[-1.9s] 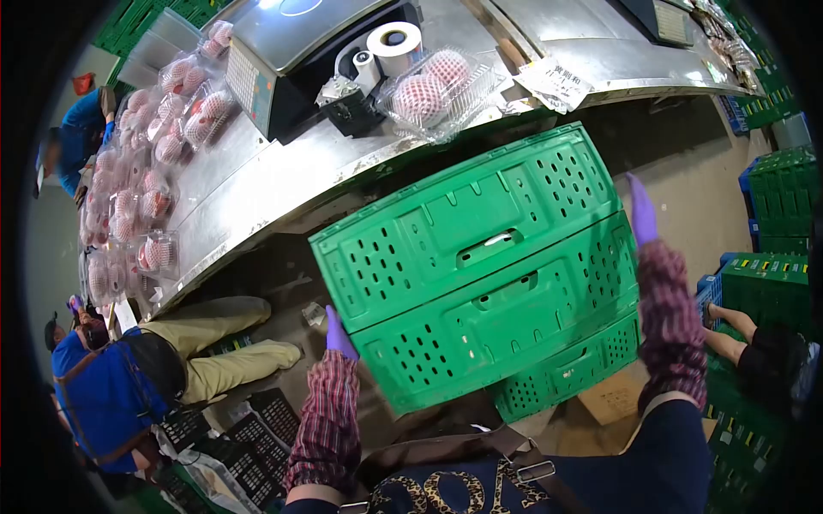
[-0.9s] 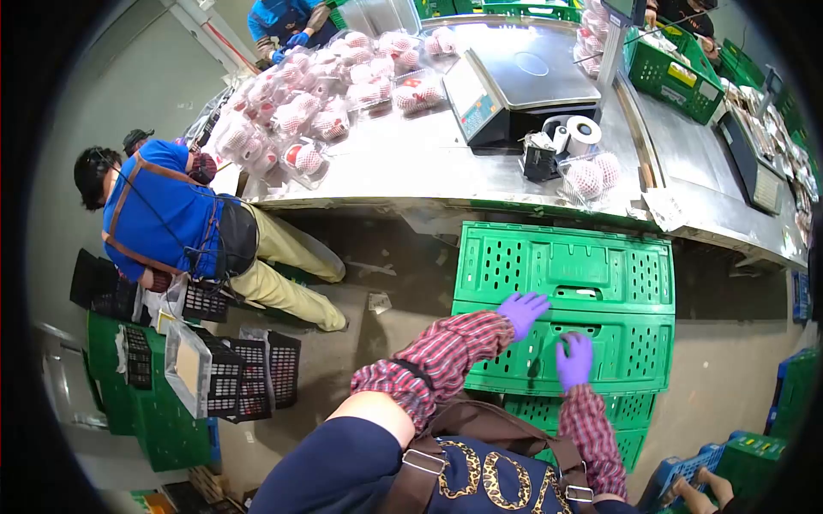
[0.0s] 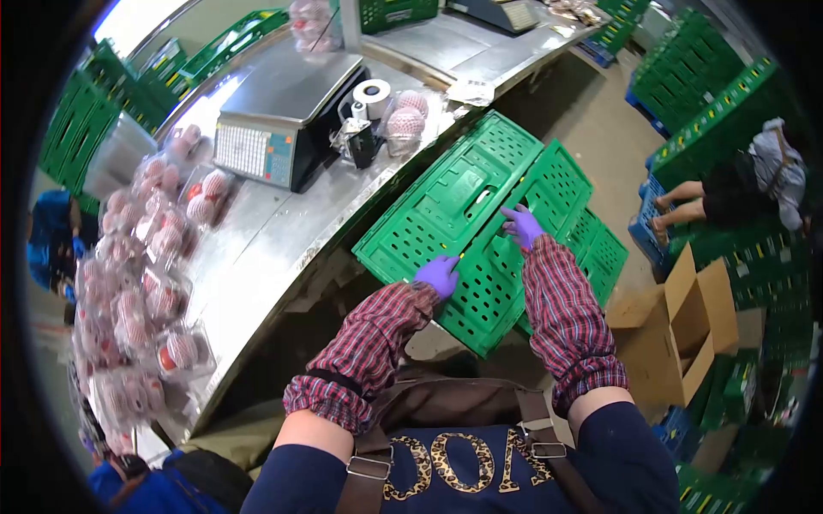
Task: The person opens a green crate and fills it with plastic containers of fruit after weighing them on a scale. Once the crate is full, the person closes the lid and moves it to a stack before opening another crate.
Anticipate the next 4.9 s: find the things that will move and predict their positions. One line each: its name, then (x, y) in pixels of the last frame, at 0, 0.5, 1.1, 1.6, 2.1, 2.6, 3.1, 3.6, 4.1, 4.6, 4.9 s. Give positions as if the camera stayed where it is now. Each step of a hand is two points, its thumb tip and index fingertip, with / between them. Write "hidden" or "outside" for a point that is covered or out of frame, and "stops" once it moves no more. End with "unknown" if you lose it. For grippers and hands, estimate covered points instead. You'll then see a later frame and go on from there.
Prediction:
green folding crate: (478, 231) (499, 241) (493, 218) (498, 204) (504, 201) (498, 216) (495, 206) (520, 205) stops
clear box of three netted fruits: (208, 197) (208, 197) (208, 197) (208, 197) (208, 197) (208, 197) (198, 189) (272, 73) (284, 78) stops
clear box of three netted fruits: (167, 238) (167, 238) (167, 238) (167, 238) (167, 238) (167, 238) (167, 238) (167, 238) (167, 238) (198, 249) (181, 205)
left hand: (458, 272)/(458, 255) (460, 266)/(466, 256) (401, 186)/(414, 144) (394, 183)/(401, 145) (395, 171)/(387, 137) (214, 239)/(217, 234) (174, 214)/(175, 214) (263, 96)/(266, 90) (170, 280)/(178, 271) (205, 296)/(203, 298) (173, 259)/(169, 258)
right hand: (499, 213)/(517, 208) (578, 255)/(573, 244) (519, 199)/(531, 191) (585, 123)/(595, 112) (450, 242)/(466, 221) (401, 296)/(410, 283) (368, 247)/(373, 240) (413, 264)/(404, 253) (418, 128)/(419, 124) (316, 76)/(324, 76) (314, 69)/(314, 76)

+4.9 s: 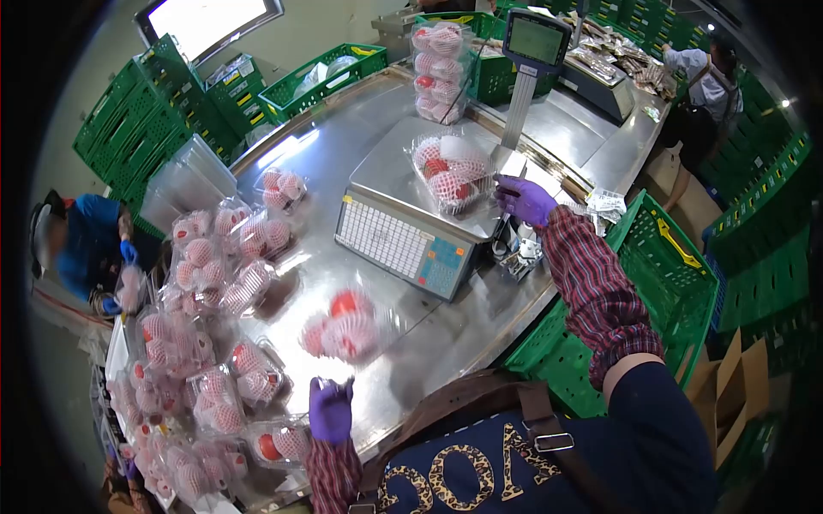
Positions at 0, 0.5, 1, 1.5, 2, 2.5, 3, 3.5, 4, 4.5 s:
clear box of three netted fruits: (451, 171) (514, 280) (454, 331) (587, 317) (558, 363) stops
clear box of three netted fruits: (342, 326) (427, 183) (427, 183) (427, 183) (427, 183) (459, 194) (494, 303) (474, 303) (645, 314) (629, 315)
clear box of three netted fruits: (201, 266) (201, 266) (201, 266) (201, 266) (201, 266) (292, 225) (429, 176) stops
clear box of three netted fruits: (246, 288) (246, 288) (246, 288) (246, 288) (246, 288) (246, 288) (246, 288) (246, 288) (246, 288) (265, 292)
left hand: (329, 388)/(321, 385) (431, 271)/(454, 262) (433, 335)/(418, 306) (496, 325)/(478, 283) (227, 307)/(220, 292) (271, 220)/(262, 211) (453, 279)/(468, 273) (462, 307)/(435, 279) (300, 293)/(285, 284) (247, 305)/(244, 303)
right hand: (502, 177)/(495, 182) (559, 320)/(551, 302) (552, 274)/(554, 265) (593, 328)/(582, 307) (643, 297)/(640, 291) (485, 240)/(484, 229) (551, 338)/(539, 315) (517, 295)/(521, 287) (614, 330)/(609, 323) (523, 239)/(519, 223)

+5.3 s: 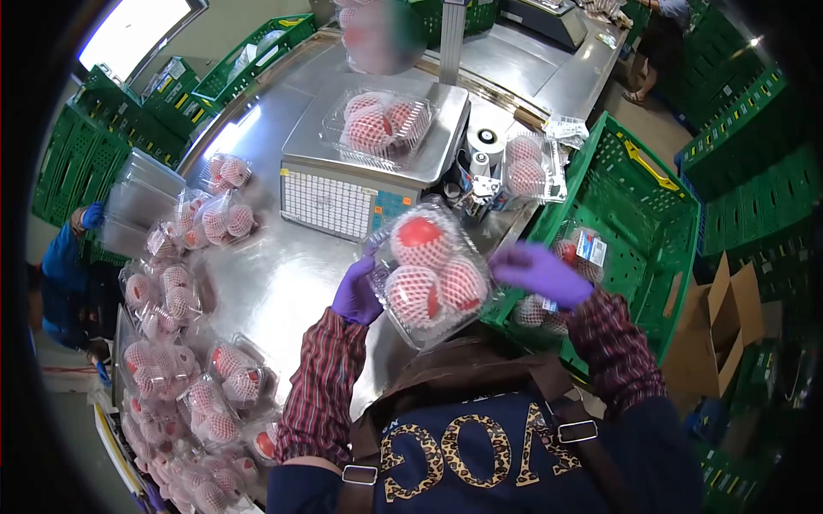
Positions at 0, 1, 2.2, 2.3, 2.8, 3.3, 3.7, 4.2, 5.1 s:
clear box of three netted fruits: (538, 310) (538, 310) (538, 310) (538, 310) (538, 310) (538, 310) (551, 300) (538, 315) (538, 315)
clear box of three netted fruits: (431, 272) (635, 210) (593, 214) stops
clear box of three netted fruits: (383, 126) (383, 126) (457, 222) (434, 261) (457, 232) (644, 171) (614, 169) (603, 183) (603, 183)
left hand: (369, 256)/(394, 235) (285, 247)/(271, 237) (369, 206)/(398, 200) (358, 227)/(388, 211) (406, 238)/(404, 206) (601, 305)/(612, 269) (559, 342)/(561, 329) (454, 277)/(457, 271) (228, 437)/(226, 434)
right hand: (499, 282)/(492, 264) (633, 221)/(625, 215) (518, 257)/(504, 233) (501, 282)/(492, 271) (486, 225)/(486, 205) (658, 200)/(653, 187) (625, 187)/(621, 187) (615, 199)/(622, 195) (410, 173)/(403, 170)

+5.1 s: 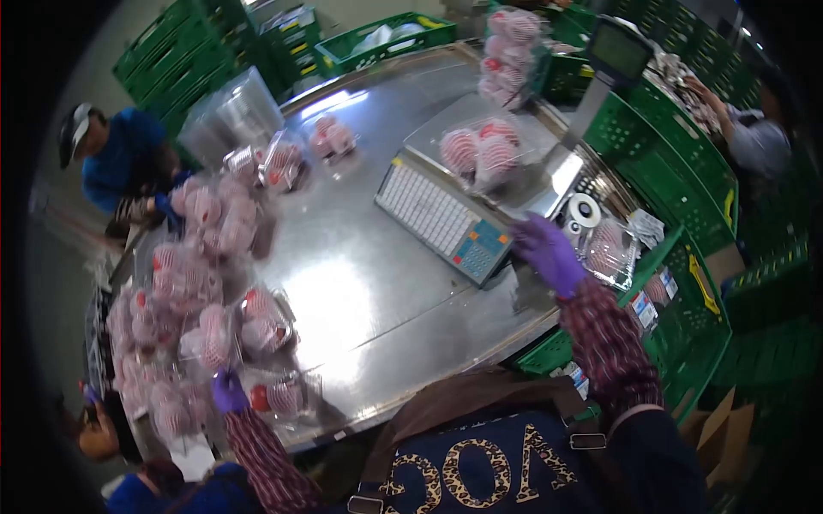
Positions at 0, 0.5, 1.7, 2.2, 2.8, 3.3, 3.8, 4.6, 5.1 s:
clear box of three netted fruits: (482, 152) (515, 176) (543, 312) (631, 429) (600, 420) stops
clear box of three netted fruits: (212, 337) (358, 163) (524, 168) (524, 168) (524, 168) (535, 185) (584, 295) (550, 311) (644, 384)
clear box of two netted fruits: (278, 397) (278, 397) (278, 397) (278, 397) (278, 397) (372, 387) (515, 172) stops
left hand: (223, 374)/(222, 371) (322, 209)/(315, 200) (527, 321)/(510, 282) (395, 386)/(402, 387) (313, 455)/(316, 450) (346, 444)/(343, 420) (511, 236)/(517, 229) (544, 333)/(527, 289) (296, 382)/(300, 377)
right hand: (530, 219)/(521, 214) (542, 224)/(542, 221) (578, 325)/(601, 298) (652, 423)/(651, 416) (613, 274)/(611, 258) (573, 222)/(571, 221) (616, 356)/(614, 332) (598, 338)/(618, 307) (660, 400)/(666, 389)

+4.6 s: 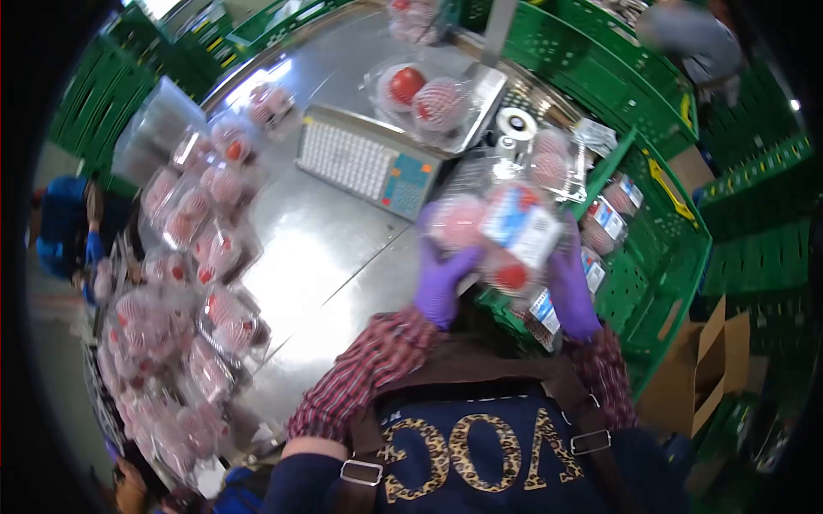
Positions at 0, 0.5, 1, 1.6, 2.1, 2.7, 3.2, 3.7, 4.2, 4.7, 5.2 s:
clear box of three netted fruits: (495, 235) (620, 301) stops
clear box of two netted fruits: (423, 96) (423, 96) (423, 96) (526, 184) (424, 247) (660, 239) (641, 262) stops
clear box of two netted fruits: (231, 321) (231, 321) (237, 317) (415, 98) (415, 98) (415, 98) (415, 98) (421, 98) (513, 163) (433, 236) (550, 189)
clear box of three netted fruits: (216, 254) (216, 254) (216, 254) (216, 254) (216, 254) (216, 254) (216, 254) (228, 252) (379, 110) (422, 94) (422, 94)
left hand: (475, 256)/(449, 212) (267, 367)/(270, 362) (241, 352)/(241, 355) (386, 146)/(394, 141) (389, 255)/(381, 221) (521, 236)/(493, 195) (264, 300)/(269, 299) (218, 292)/(217, 295) (345, 160)/(344, 154) (394, 241)/(400, 221) (531, 220)/(501, 172)
right hand: (547, 253)/(566, 216) (647, 316)/(650, 304) (504, 108)/(494, 105) (565, 244)/(562, 213) (523, 193)/(528, 183) (682, 262)/(682, 247) (665, 254)/(667, 253) (483, 99)/(478, 100) (550, 219)/(545, 201) (531, 188)/(543, 177) (613, 225)/(609, 196)

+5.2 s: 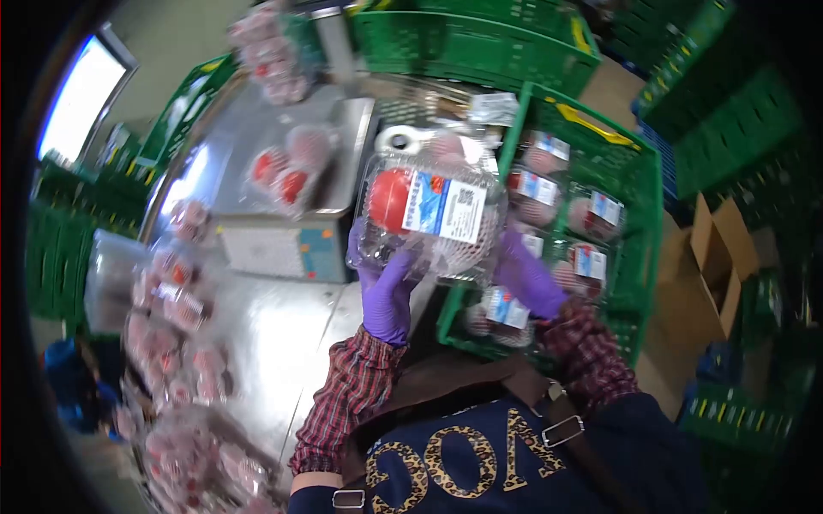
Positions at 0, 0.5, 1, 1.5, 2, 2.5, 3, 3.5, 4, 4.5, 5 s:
clear box of two netted fruits: (428, 215) (603, 165) (590, 168) stops
clear box of three netted fruits: (292, 167) (292, 167) (292, 167) (292, 167) (371, 229) (346, 303) (470, 279) (467, 307) stops
clear box of two netted fruits: (210, 373) (210, 373) (210, 373) (206, 363) (273, 187) (283, 180) (283, 180) (283, 180) (280, 182) (374, 192) (339, 310)
clear box of two netted fruits: (181, 306) (181, 306) (181, 306) (181, 306) (181, 306) (181, 306) (181, 306) (177, 310) (160, 271) (287, 166) (287, 166)
left hand: (410, 265)/(371, 224) (324, 314)/(322, 304) (249, 408)/(259, 406) (217, 397)/(218, 399) (253, 250)/(257, 243) (307, 332)/(299, 305) (365, 339)/(338, 285) (181, 310)/(178, 289) (127, 282)/(124, 275) (276, 246)/(268, 221) (282, 332)/(295, 305)
right hand: (502, 228)/(497, 190) (626, 177)/(626, 169) (607, 154)/(609, 147) (298, 214)/(301, 206) (429, 261)/(428, 240) (424, 218)/(426, 204) (531, 261)/(513, 250) (511, 238)/(507, 230) (326, 142)/(329, 149) (426, 250)/(430, 242) (426, 215)/(431, 205)

